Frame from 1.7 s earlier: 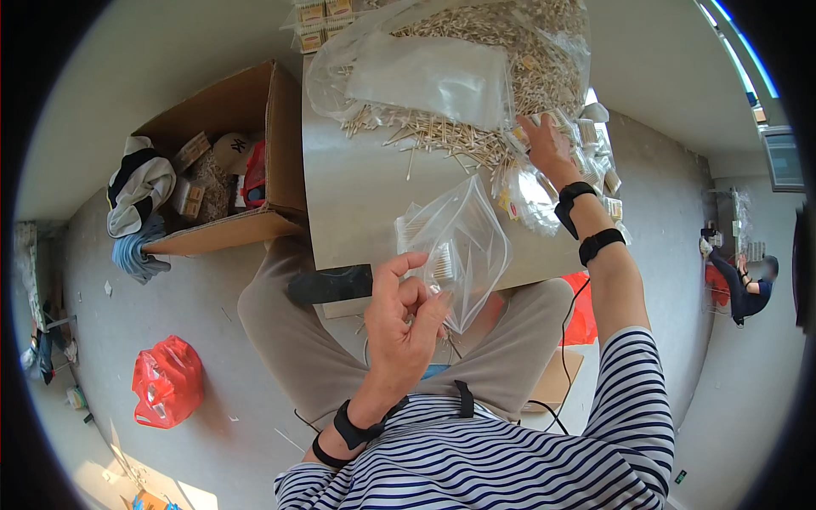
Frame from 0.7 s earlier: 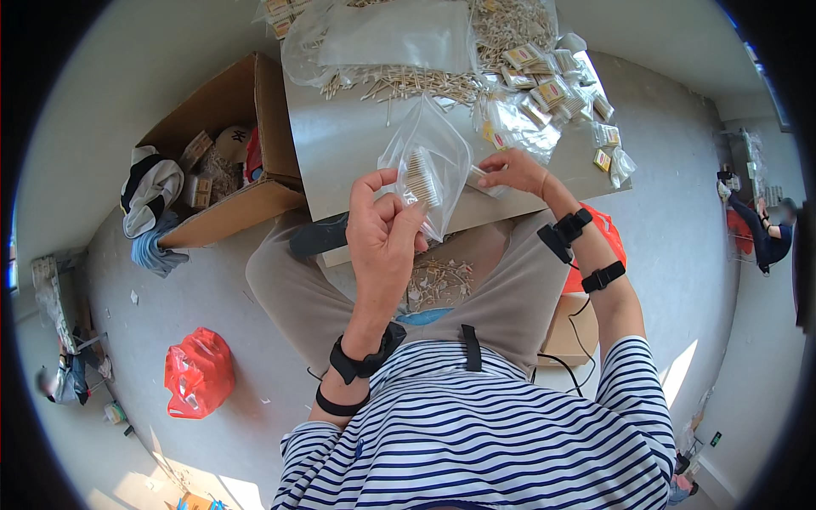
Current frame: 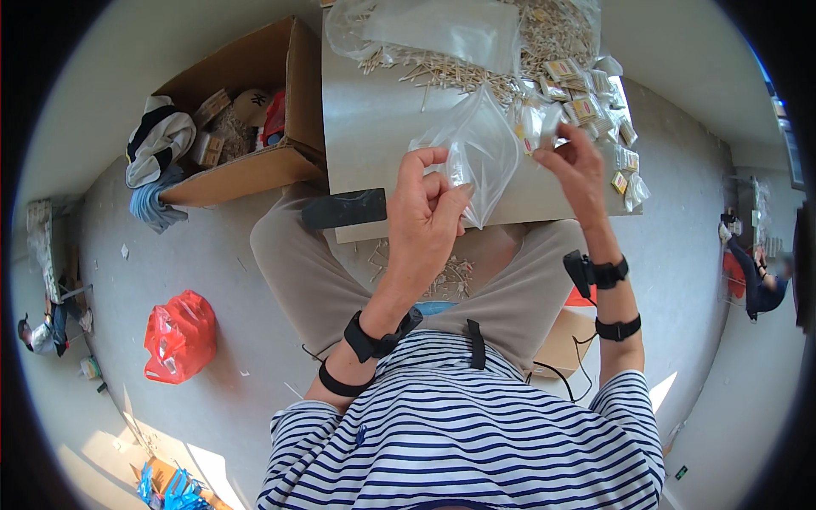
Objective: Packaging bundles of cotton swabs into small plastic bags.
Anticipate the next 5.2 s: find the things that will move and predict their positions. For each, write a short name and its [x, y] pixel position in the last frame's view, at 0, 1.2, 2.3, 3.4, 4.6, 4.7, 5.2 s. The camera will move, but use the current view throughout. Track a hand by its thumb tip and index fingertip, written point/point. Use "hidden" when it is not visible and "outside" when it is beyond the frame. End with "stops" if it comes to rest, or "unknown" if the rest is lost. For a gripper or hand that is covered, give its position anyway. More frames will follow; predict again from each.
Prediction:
large clear zip bag: [472, 156] [439, 165] [440, 165] [436, 167] [476, 165] [479, 164] [482, 163]
small cotton swab packet: [547, 125] [443, 161] [449, 167] [437, 172] [468, 166] stops
small cotton swab packet: hidden hidden hidden hidden [568, 121] [557, 130] [503, 176]
left hand: [462, 188]/[451, 162] [483, 191]/[462, 164] [492, 191]/[478, 185] [479, 203]/[468, 192] [463, 205]/[454, 193] [469, 203]/[461, 191] [475, 197]/[466, 187]
right hand: [540, 156]/[549, 131] [452, 175]/[448, 151] [471, 184]/[464, 174] [454, 175]/[448, 168] [557, 132]/[568, 137] [527, 161]/[535, 158] [500, 197]/[515, 174]

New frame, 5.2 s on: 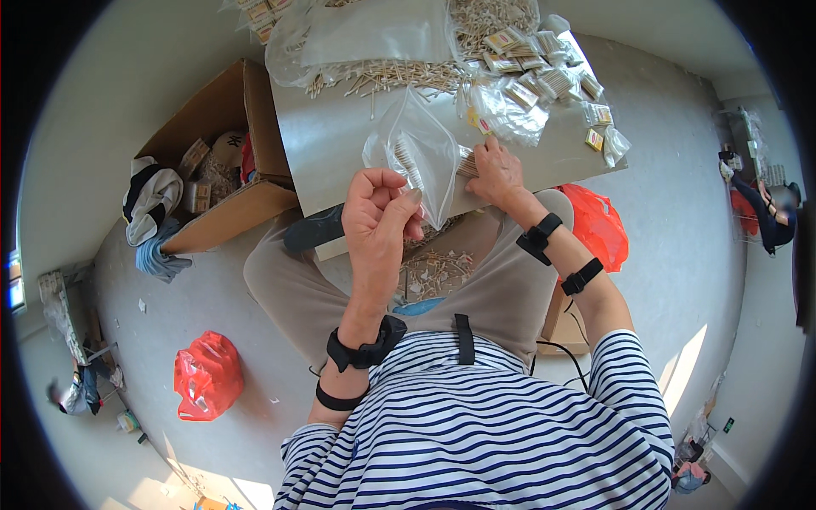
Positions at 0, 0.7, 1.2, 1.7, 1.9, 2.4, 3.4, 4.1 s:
large clear zip bag: [413, 156] [417, 151] [406, 151] [398, 154] [400, 153] [403, 156] [407, 157] [383, 171]
small cotton swab packet: [469, 162] [536, 145] [512, 116] [481, 133] [505, 147] [494, 135] [481, 169] [420, 159]
left hand: [413, 191]/[403, 183] [417, 191]/[408, 182] [417, 187]/[408, 179] [416, 192]/[403, 182] [415, 192]/[404, 181] [411, 193]/[402, 184] [413, 191]/[402, 181] [396, 182]/[378, 169]
right hand: [471, 184]/[481, 157] [573, 156]/[509, 135] [562, 133]/[478, 104] [506, 158]/[464, 123] [516, 164]/[494, 139] [483, 160]/[503, 151] [493, 176]/[480, 153] [431, 178]/[421, 149]

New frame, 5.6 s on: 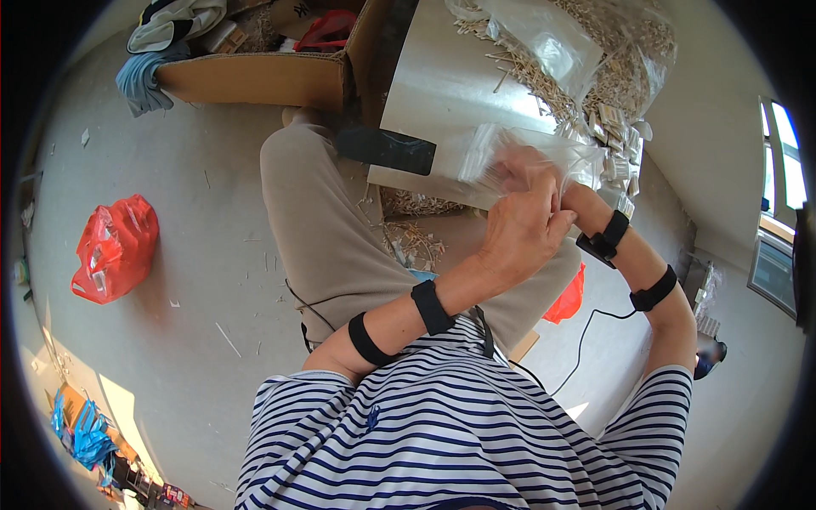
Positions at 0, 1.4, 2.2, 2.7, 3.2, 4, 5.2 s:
large clear zip bag: [525, 163] [534, 164] [560, 175] [554, 175] [560, 184] stops
small cotton swab packet: [491, 161] [493, 165] [554, 174] [553, 176] [555, 179] [557, 184] [552, 179]
small cotton swab packet: [630, 210] [630, 210] [630, 210] [628, 207] [609, 200] [594, 209] [576, 204]
left hand: [569, 214]/[549, 205] [570, 195]/[558, 199] [544, 193]/[532, 195] [543, 192]/[531, 193] [549, 202]/[539, 202] stops
right hand: [508, 182]/[498, 159] [495, 186]/[480, 160] [612, 224]/[615, 217] [621, 211]/[623, 199] [579, 188]/[576, 193] [602, 237]/[607, 237] [537, 199]/[530, 188]

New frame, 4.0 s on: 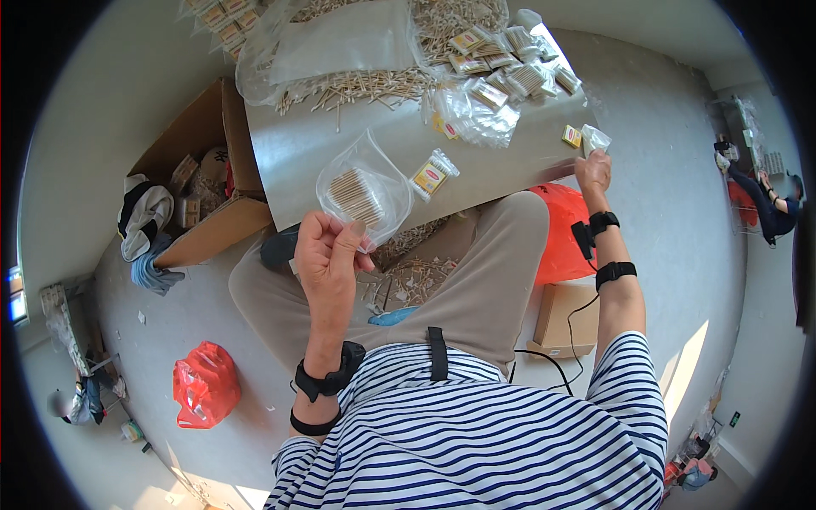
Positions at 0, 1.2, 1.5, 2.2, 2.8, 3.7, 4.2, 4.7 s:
large clear zip bag: [365, 191] [358, 193] [358, 191] [350, 195] [320, 210] [325, 204] stops
small cotton swab packet: [356, 198] [346, 199] [346, 199] [342, 195] [312, 222] [310, 227] [310, 223] hidden
small cotton swab packet: [433, 173] [435, 177] [441, 173] [285, 180] [289, 218] [306, 227] [299, 228] [298, 222]
left hand: [355, 222]/[347, 233] [354, 223]/[346, 234] [353, 222]/[345, 233] [357, 216]/[355, 228] [359, 211]/[353, 219] [382, 224]/[363, 229] [382, 226]/[364, 229] [376, 227]/[357, 232]
right hand: [580, 156]/[588, 151] [456, 181]/[449, 173] [460, 165]/[466, 154] [409, 164]/[404, 117] [394, 184]/[388, 178] [387, 181]/[384, 170] [379, 173]/[366, 163] [378, 183]/[376, 179]

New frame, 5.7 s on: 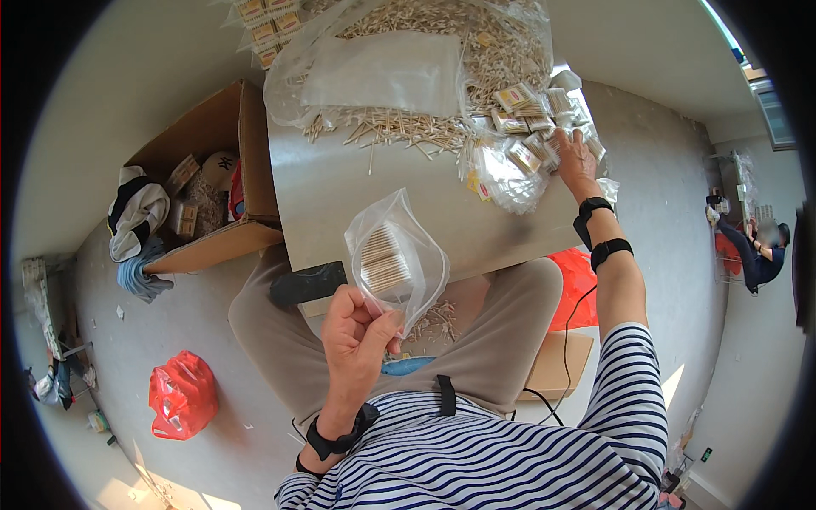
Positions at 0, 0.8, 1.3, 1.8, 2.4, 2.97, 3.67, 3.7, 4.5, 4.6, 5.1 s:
large clear zip bag: [395, 259] [394, 258] [389, 261] [387, 264] [385, 268] [357, 277] [352, 275] [352, 276] [354, 274] [357, 276] [387, 268]
small cotton swab packet: [564, 138] [456, 230] [454, 241] [469, 240] [474, 285] [409, 243] [384, 254] [385, 254] [349, 296] [343, 293] [378, 280]
left hand: [393, 311]/[378, 312] [400, 307]/[389, 306] [401, 304]/[389, 304] [405, 299]/[392, 301] [412, 300]/[396, 302] [398, 290]/[389, 295] [406, 289]/[390, 295] [405, 289]/[389, 296] [411, 304]/[395, 309] [403, 306]/[387, 311] [391, 330]/[374, 331]
right hand: [569, 160]/[557, 131] [451, 246]/[456, 255] [468, 242]/[448, 226] [476, 265]/[474, 233] [478, 291]/[471, 268] [413, 273]/[414, 247] [417, 276]/[397, 256] [420, 275]/[397, 255] [408, 253]/[395, 238] [411, 243]/[400, 225] [536, 127]/[527, 110]

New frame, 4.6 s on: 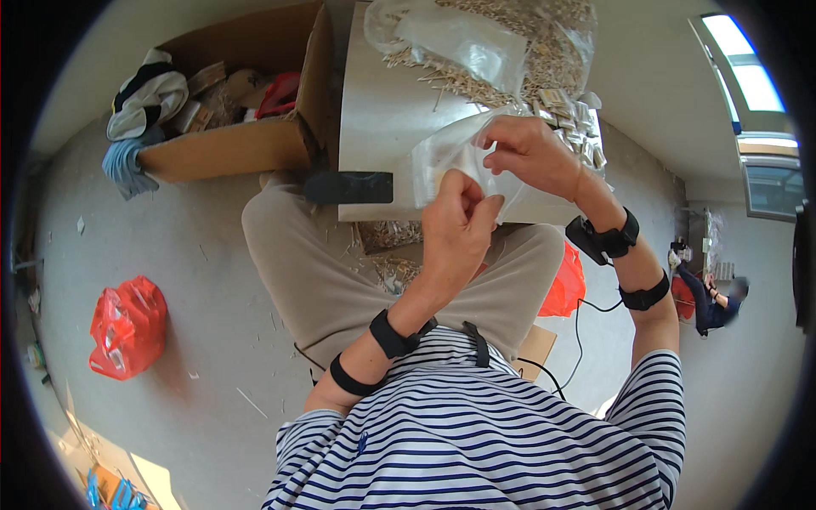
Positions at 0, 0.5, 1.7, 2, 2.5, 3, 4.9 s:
large clear zip bag: [462, 163] [485, 167] [492, 168] [493, 164] [483, 159] [470, 164] [452, 168]
small cotton swab packet: [440, 176] [478, 173] [485, 169] [487, 169] hidden hidden hidden
small cotton swab packet: hidden [577, 114] [486, 184] [484, 175] [544, 134] [463, 158] [454, 190]
left hand: [496, 199]/[479, 202] [479, 220]/[464, 216] [489, 218]/[477, 211] [492, 217]/[479, 211] [497, 204]/[485, 204] [495, 194]/[488, 196] [510, 217]/[500, 216]
right hand: [495, 161]/[486, 147] [567, 129]/[564, 115] [492, 183]/[500, 177] [471, 191]/[493, 180] [553, 150]/[537, 111] [479, 184]/[476, 165] [453, 188]/[451, 166]

